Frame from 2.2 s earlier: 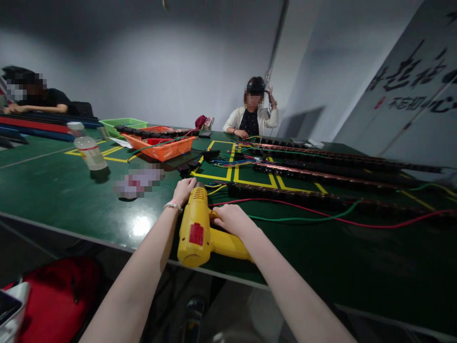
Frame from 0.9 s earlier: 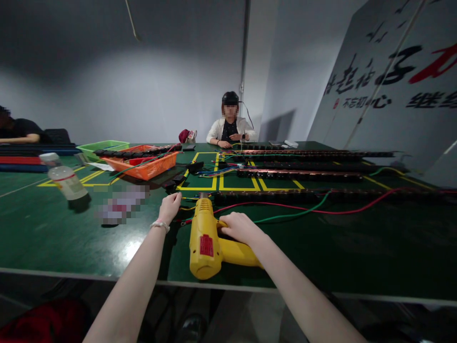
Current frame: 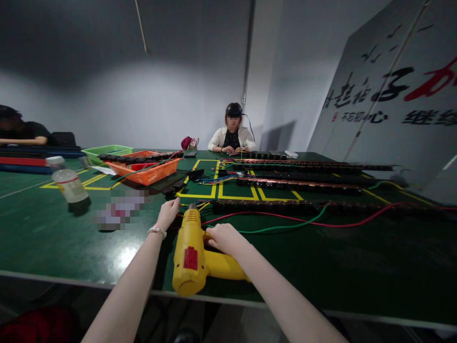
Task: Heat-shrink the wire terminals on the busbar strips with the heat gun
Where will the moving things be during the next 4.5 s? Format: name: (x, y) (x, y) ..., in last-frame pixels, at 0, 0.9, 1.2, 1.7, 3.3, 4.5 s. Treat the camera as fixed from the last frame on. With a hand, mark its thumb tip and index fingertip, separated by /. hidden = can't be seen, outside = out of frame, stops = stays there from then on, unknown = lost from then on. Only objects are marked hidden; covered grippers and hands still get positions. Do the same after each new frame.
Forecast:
yellow heat gun: (196, 253) (190, 254) (200, 253) (207, 248) (179, 255) (205, 253)
bunch of colored wire leads with terminals: (199, 205) (198, 207) (189, 207) (187, 210) hidden (187, 208)
right hand: (208, 241)/(209, 238) (202, 241)/(205, 237) (212, 240)/(214, 238) (220, 236)/(223, 235) (194, 243)/(198, 239) (216, 239)/(218, 238)

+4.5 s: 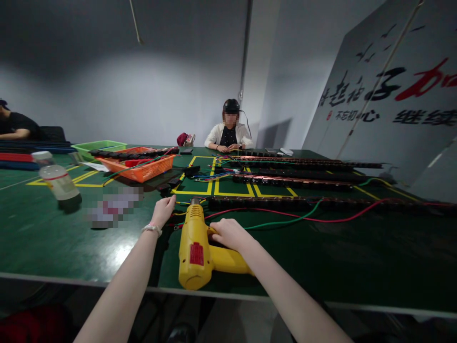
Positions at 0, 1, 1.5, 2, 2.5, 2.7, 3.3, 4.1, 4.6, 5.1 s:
yellow heat gun: (200, 249) (186, 248) (207, 242) (207, 242) (190, 248) (178, 249) (183, 249) (196, 248) (175, 253) (180, 253)
bunch of colored wire leads with terminals: (183, 205) (194, 203) (184, 206) (184, 206) (194, 204) (191, 204) (193, 204) (181, 206) (190, 204) (192, 204)
right hand: (211, 235)/(213, 234) (199, 237)/(202, 234) (219, 231)/(221, 231) (219, 231)/(220, 230) (203, 235)/(204, 232) (193, 235)/(195, 232) (197, 236)/(199, 234) (208, 235)/(211, 234) (190, 238)/(193, 236) (195, 239)/(197, 237)

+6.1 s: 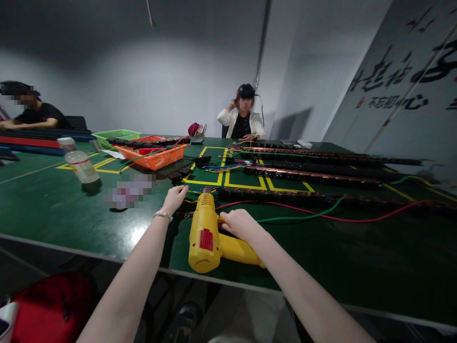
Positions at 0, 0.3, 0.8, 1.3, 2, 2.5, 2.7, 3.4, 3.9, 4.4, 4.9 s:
yellow heat gun: (209, 234) (195, 236) (188, 235) (202, 236) (214, 235) (189, 238) (187, 236) (204, 235) (213, 234) (195, 237) (188, 236)
bunch of colored wire leads with terminals: (193, 195) (205, 193) (202, 193) (193, 194) (194, 196) (202, 194) (201, 193) (193, 194) (193, 195) (204, 194) (202, 193)
right hand: (221, 224)/(223, 221) (210, 225)/(213, 221) (203, 224)/(205, 221) (215, 225)/(217, 222) (225, 224)/(227, 222) (204, 226)/(206, 223) (202, 225)/(204, 222) (217, 225)/(219, 224) (225, 224)/(227, 222) (208, 225)/(210, 222) (202, 226)/(205, 221)

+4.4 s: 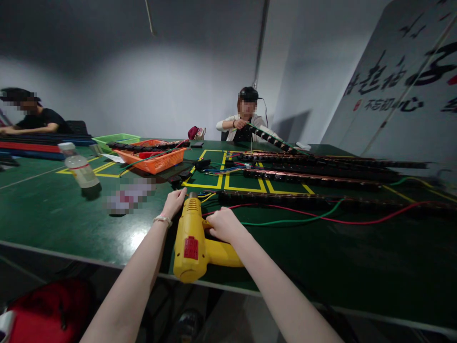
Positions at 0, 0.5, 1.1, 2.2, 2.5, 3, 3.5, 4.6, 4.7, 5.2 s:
yellow heat gun: (195, 242) (187, 241) (204, 240) (190, 244) (189, 244) (201, 242) (220, 238) (188, 242) stops
bunch of colored wire leads with terminals: (204, 197) (201, 197) (191, 198) (202, 197) (201, 197) (192, 196) (196, 199) (202, 197) stops
right hand: (208, 229)/(210, 226) (202, 230)/(205, 225) (216, 230)/(218, 225) (204, 233)/(206, 225) (203, 232)/(205, 227) (214, 232)/(216, 229) (231, 229)/(231, 228) (202, 230)/(205, 226) stops

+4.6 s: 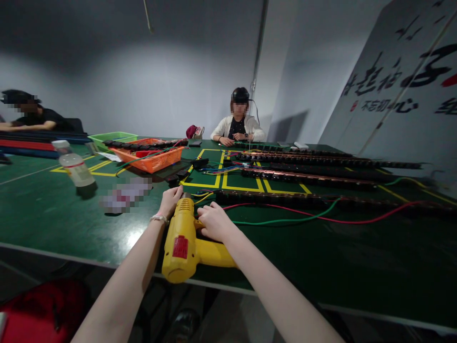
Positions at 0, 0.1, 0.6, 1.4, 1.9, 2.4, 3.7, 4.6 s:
yellow heat gun: (185, 241) (184, 241) (185, 241) (210, 240) (207, 242) (186, 242) (211, 240) (215, 244)
bunch of colored wire leads with terminals: (199, 196) (199, 196) (200, 196) (190, 198) (190, 198) (199, 197) (191, 199) (196, 198)
left hand: (183, 186)/(179, 198) (183, 187)/(179, 198) (183, 187)/(179, 199) (184, 188)/(182, 202) (183, 187)/(181, 202) (183, 187)/(180, 199) (184, 188)/(182, 202) (187, 197)/(188, 195)
right hand: (199, 229)/(202, 225) (198, 230)/(202, 225) (200, 230)/(203, 225) (221, 230)/(222, 228) (218, 229)/(220, 227) (199, 230)/(202, 225) (223, 229)/(224, 228) (218, 282)/(224, 241)

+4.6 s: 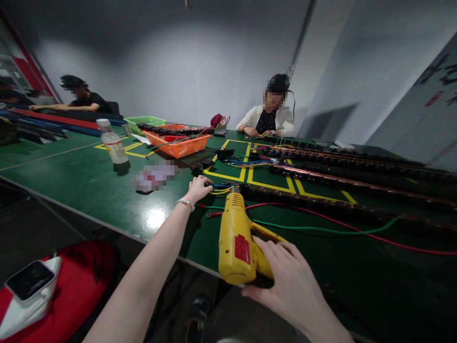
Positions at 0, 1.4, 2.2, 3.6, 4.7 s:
yellow heat gun: (241, 242) (215, 224) (226, 228) stops
right hand: (244, 283)/(251, 241) (232, 252)/(239, 229) (242, 256)/(251, 243) (247, 259)/(253, 239) (251, 261)/(252, 238)

